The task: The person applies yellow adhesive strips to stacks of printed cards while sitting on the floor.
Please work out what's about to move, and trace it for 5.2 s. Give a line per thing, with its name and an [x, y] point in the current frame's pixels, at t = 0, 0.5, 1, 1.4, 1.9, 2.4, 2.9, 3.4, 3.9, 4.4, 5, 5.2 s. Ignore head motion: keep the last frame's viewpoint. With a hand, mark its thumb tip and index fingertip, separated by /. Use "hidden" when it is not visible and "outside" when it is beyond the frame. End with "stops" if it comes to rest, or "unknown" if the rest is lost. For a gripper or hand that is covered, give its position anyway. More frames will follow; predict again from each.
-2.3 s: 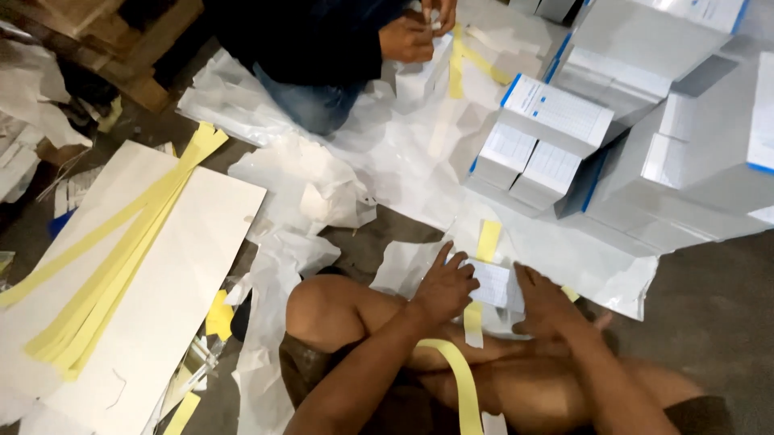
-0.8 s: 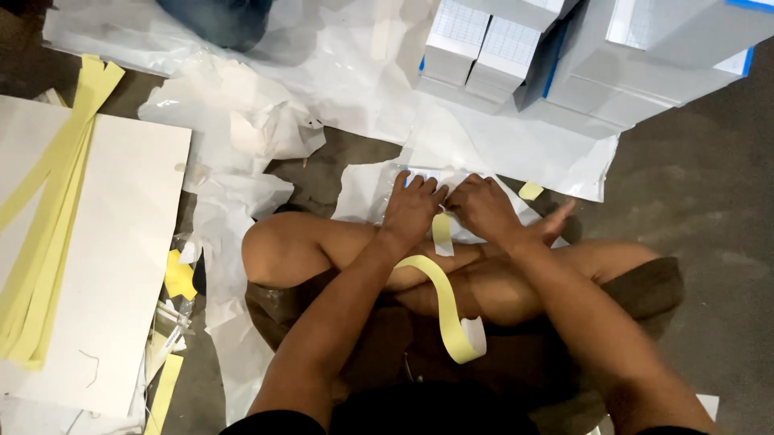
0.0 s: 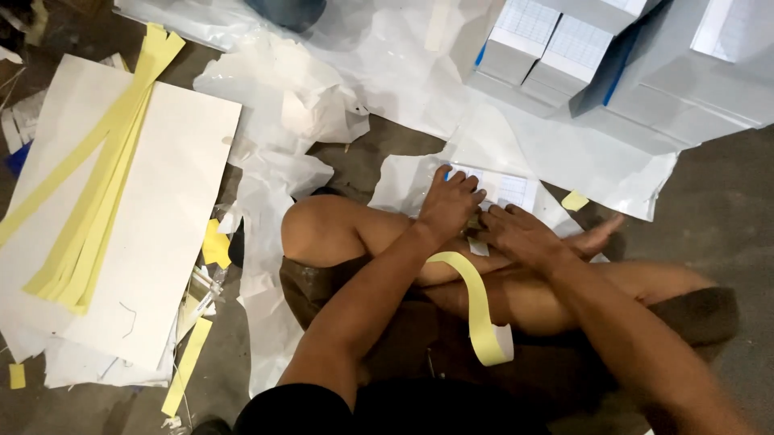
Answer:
yellow adhesive strip: [476, 222] [488, 205] [492, 199] [492, 192] [489, 181] [489, 181] [493, 187] [482, 198] stops
crumpled white paper sheet: [290, 91] [290, 91] [290, 91] [290, 91] [290, 91] [290, 91] [290, 91] [290, 91] [290, 91] [290, 91] [282, 112] [284, 118]
left hand: [472, 205]/[481, 195] [474, 208]/[479, 200] [483, 216]/[481, 201] [482, 206]/[479, 202] [483, 201]/[476, 201] [482, 200]/[471, 202] [482, 204]/[484, 183] [472, 198]/[471, 186] [294, 139]/[278, 119] [300, 136]/[255, 97] [298, 145]/[307, 147] [320, 153]/[319, 151]
right hand: [498, 243]/[477, 233] [494, 224]/[495, 216] [496, 212]/[502, 205] [499, 203]/[504, 190] [494, 187]/[502, 184] [492, 186]/[500, 180] [491, 182]/[504, 179] [502, 176]/[516, 164] [523, 198]/[526, 177] [563, 161]/[472, 137] [362, 110]/[346, 65] [336, 116]/[326, 72]

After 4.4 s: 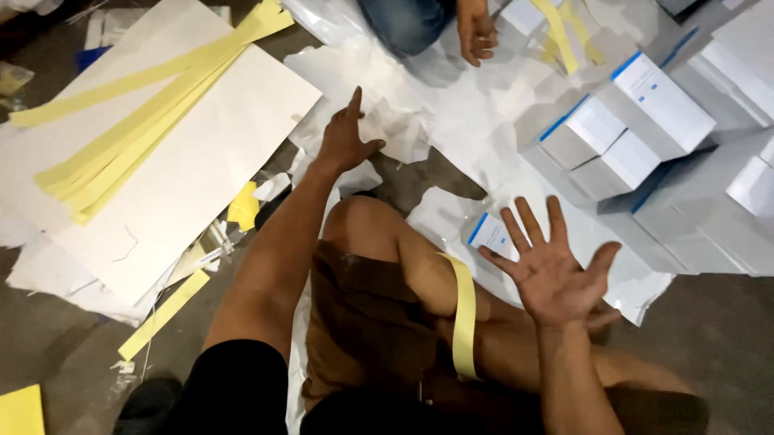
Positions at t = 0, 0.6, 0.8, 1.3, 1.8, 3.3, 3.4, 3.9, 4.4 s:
crumpled white paper sheet: [366, 106] [364, 119] [362, 124] [365, 122] [365, 118] [354, 123] [351, 124] [356, 118] [346, 97]
left hand: [380, 145]/[359, 98] [382, 151]/[387, 156] [398, 165]/[394, 163] [400, 172]/[400, 178] [391, 167]/[401, 179] [391, 188]/[405, 195] [391, 192]/[403, 198] [368, 168]/[390, 163] [371, 144]/[324, 146]
right hand: [627, 253]/[552, 203] [478, 144]/[466, 105] [449, 140]/[445, 103] [438, 143]/[435, 108] [446, 141]/[432, 111] [387, 139]/[382, 110] [389, 133]/[384, 110] [369, 153]/[375, 129] [471, 232]/[470, 214]

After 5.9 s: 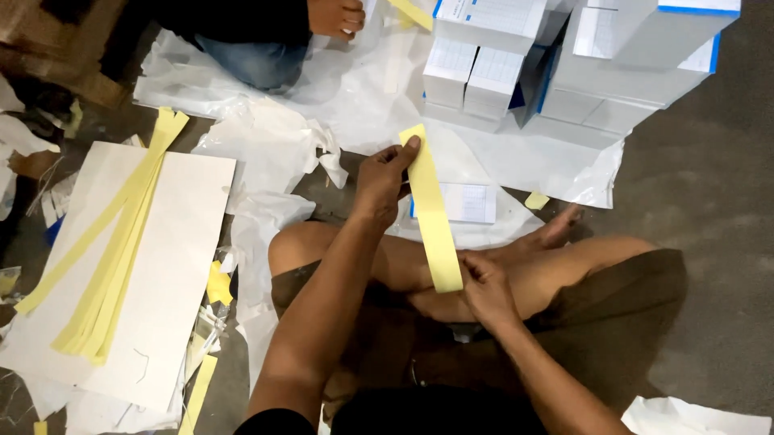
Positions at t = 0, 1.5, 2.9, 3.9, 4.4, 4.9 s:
yellow adhesive strip: [432, 211] [444, 237] [441, 246] stops
stack of blue-edged printed cards: [486, 19] [486, 19] [481, 17] [455, 142] [446, 200] [450, 199]
left hand: [414, 138]/[416, 155] [430, 200]/[429, 189] [432, 13]/[432, 35] [405, 147]/[408, 157] [403, 201]/[405, 204] [403, 199]/[408, 203]
right hand: [460, 260]/[446, 252] [489, 207]/[504, 186] [513, 37]/[515, 48] [501, 156]/[507, 141] [486, 211]/[488, 200] [490, 211]/[492, 204]

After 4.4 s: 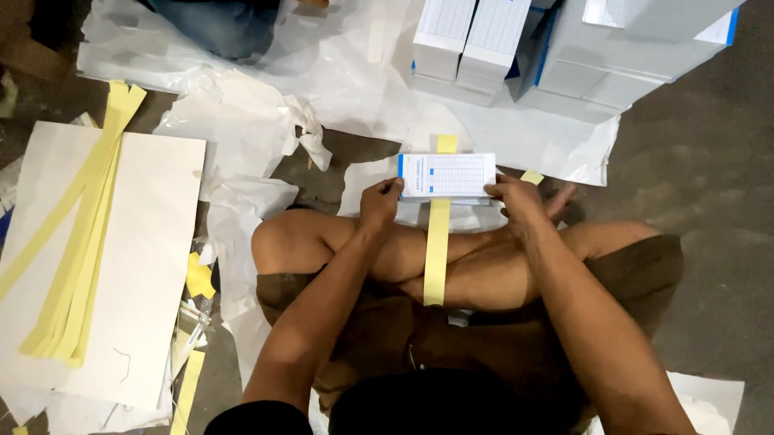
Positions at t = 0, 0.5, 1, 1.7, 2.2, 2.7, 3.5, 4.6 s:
left hand: [400, 178]/[401, 181] [400, 176]/[404, 180] [392, 169]/[401, 199] [400, 212]/[389, 180] [405, 202]/[402, 197] [403, 209]/[398, 197] [391, 199]/[393, 189] [440, 151]/[432, 148]
right hand: [487, 187]/[488, 176] [490, 188]/[491, 180] [504, 170]/[494, 173] [505, 214]/[501, 174] [485, 210]/[488, 187] [486, 219]/[491, 161] [507, 217]/[517, 187] [445, 230]/[454, 223]

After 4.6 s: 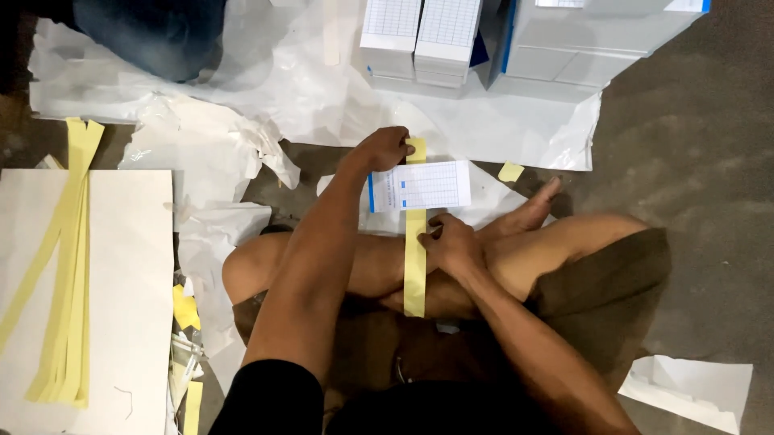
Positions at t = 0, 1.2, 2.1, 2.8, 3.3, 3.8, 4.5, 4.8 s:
left hand: [411, 148]/[404, 145] [414, 148]/[408, 141] [370, 168]/[381, 197] [369, 166]/[382, 188] [385, 137]/[381, 139] [408, 166]/[400, 161] [410, 158]/[407, 151] [412, 154]/[406, 147]
right hand: [421, 236]/[431, 225] [437, 229]/[443, 223] [489, 153]/[485, 171] [488, 159]/[480, 178] [492, 186]/[497, 184] [469, 192]/[468, 189] stops

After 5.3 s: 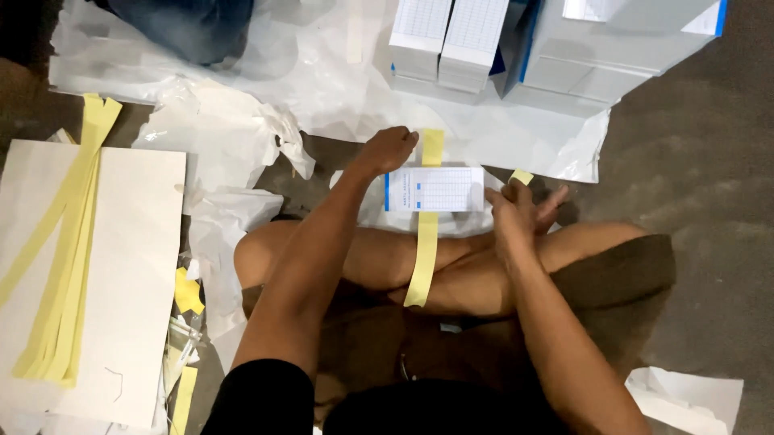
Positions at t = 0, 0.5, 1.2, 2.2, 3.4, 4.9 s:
left hand: [415, 136]/[408, 145] [406, 225]/[425, 149] [401, 200]/[424, 152] [389, 148]/[394, 167] [397, 217]/[388, 156] [397, 225]/[364, 150]
right hand: [487, 192]/[507, 179] [433, 228]/[448, 226] [444, 224]/[451, 225] [497, 164]/[482, 173] [434, 171]/[437, 166] [440, 155]/[440, 148]

